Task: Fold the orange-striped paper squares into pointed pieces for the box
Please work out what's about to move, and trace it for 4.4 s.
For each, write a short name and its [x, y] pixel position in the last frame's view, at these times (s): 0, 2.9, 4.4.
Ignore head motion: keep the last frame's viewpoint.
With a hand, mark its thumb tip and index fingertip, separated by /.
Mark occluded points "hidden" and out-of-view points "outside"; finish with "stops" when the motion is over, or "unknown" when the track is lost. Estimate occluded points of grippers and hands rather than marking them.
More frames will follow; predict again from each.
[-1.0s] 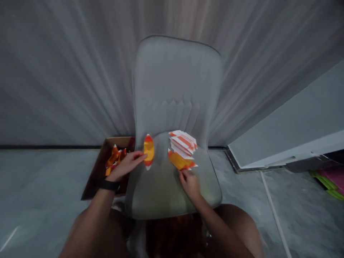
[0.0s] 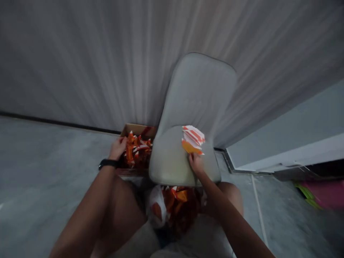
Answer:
folded gold and orange paper: [191, 148] [186, 141] [189, 140]
left hand: [130, 138]/[131, 141] [114, 168]/[111, 170] [192, 141]/[189, 145]

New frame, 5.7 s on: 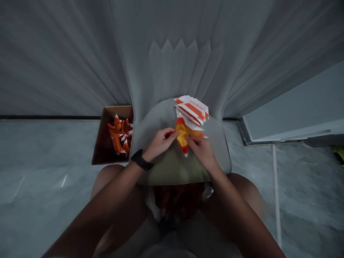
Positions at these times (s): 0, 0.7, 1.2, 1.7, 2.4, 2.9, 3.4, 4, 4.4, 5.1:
folded gold and orange paper: [183, 136] [182, 131] [181, 131] [173, 124] [37, 137] hidden [158, 136] [174, 158] [176, 171] [188, 157]
left hand: [180, 132]/[178, 138] [182, 135]/[178, 141] [180, 136]/[175, 142] [177, 130]/[173, 138] [72, 149]/[106, 157] unknown
right hand: [185, 137]/[185, 146] [186, 139]/[186, 146] [185, 138]/[184, 145] [198, 145]/[194, 145] [116, 233]/[129, 203] [135, 236]/[124, 207] [152, 203]/[141, 193] [180, 154]/[177, 150] [184, 166]/[180, 160] [198, 155]/[198, 148]

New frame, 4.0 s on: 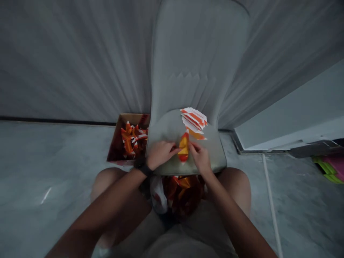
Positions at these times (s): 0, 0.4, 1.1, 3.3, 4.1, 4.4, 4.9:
folded gold and orange paper: [184, 147] [186, 156] [193, 149] hidden hidden hidden hidden
folded gold and orange paper: [197, 135] [197, 135] [197, 135] [193, 131] [184, 131] [181, 134] [181, 133]
left hand: [182, 149]/[175, 151] [184, 147]/[179, 150] [186, 143]/[182, 147] [163, 125]/[163, 128] [190, 138]/[184, 139] [184, 133]/[183, 139] [184, 132]/[182, 137]
right hand: [189, 144]/[185, 143] [192, 151]/[188, 150] [201, 146]/[201, 142] [197, 138]/[196, 137] [189, 139]/[189, 139] [182, 141]/[182, 138] [183, 137]/[181, 132]

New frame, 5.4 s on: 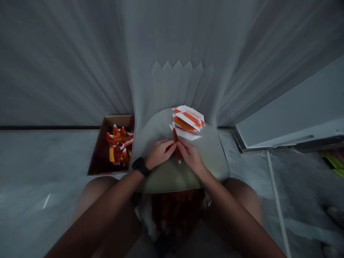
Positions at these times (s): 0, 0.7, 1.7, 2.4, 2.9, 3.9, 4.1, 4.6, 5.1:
folded gold and orange paper: [177, 145] [176, 146] [180, 139] [179, 136] [179, 135] [100, 127] hidden hidden hidden
folded gold and orange paper: [188, 135] [188, 135] [188, 135] [188, 135] [188, 135] [188, 135] [188, 135] [180, 129] [179, 137]
left hand: [177, 145]/[175, 151] [173, 139]/[174, 143] [177, 140]/[175, 146] [175, 138]/[176, 142] [176, 142]/[177, 144] [104, 132]/[106, 135] [90, 133]/[91, 139] [132, 122]/[134, 124] [164, 135]/[167, 139]
right hand: [178, 143]/[174, 146] [179, 142]/[175, 146] [185, 139]/[182, 144] [182, 143]/[180, 147] [184, 141]/[183, 146] [175, 147]/[174, 154] [173, 148]/[173, 153] [187, 130]/[188, 128] [184, 137]/[184, 136]

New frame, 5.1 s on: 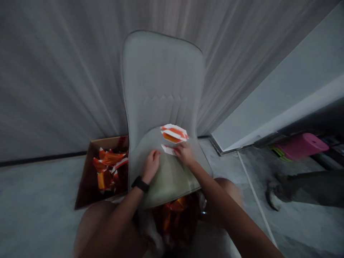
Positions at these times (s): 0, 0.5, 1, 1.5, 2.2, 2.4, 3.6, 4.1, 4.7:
folded gold and orange paper: [170, 150] [171, 150] [178, 163] [175, 148] [161, 153] [161, 152] [167, 160] [168, 163] [169, 160]
left hand: [158, 150]/[161, 154] [162, 153]/[162, 153] [172, 158]/[172, 153] [163, 153]/[159, 154] [164, 151]/[164, 155] [164, 151]/[164, 156] [165, 155]/[166, 157] [165, 157]/[165, 159] [170, 158]/[170, 161]
right hand: [174, 150]/[174, 148] [173, 156]/[175, 150] [176, 173]/[176, 174] [174, 159]/[172, 162] [165, 157]/[162, 151] [167, 156]/[162, 151] [169, 154]/[165, 158] [172, 155]/[169, 162] [172, 155]/[169, 157]

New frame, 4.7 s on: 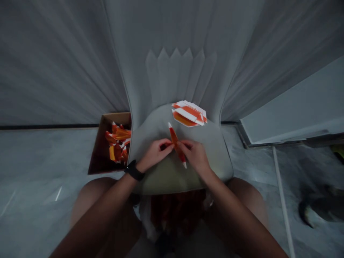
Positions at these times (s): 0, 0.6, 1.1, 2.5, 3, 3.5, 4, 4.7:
folded gold and orange paper: [177, 145] [176, 145] [176, 147] [178, 150] [181, 150] [184, 142] [179, 133] [156, 128]
left hand: [175, 145]/[175, 148] [173, 145]/[173, 147] [171, 145]/[172, 147] [173, 136]/[173, 143] [175, 137]/[176, 143] [182, 148]/[181, 151] [175, 137]/[175, 140] [151, 133]/[152, 136]
right hand: [179, 142]/[175, 144] [181, 141]/[177, 146] [180, 143]/[181, 149] [182, 141]/[180, 144] [184, 137]/[181, 143] [191, 133]/[187, 136] [183, 140]/[180, 144] [190, 133]/[188, 143]

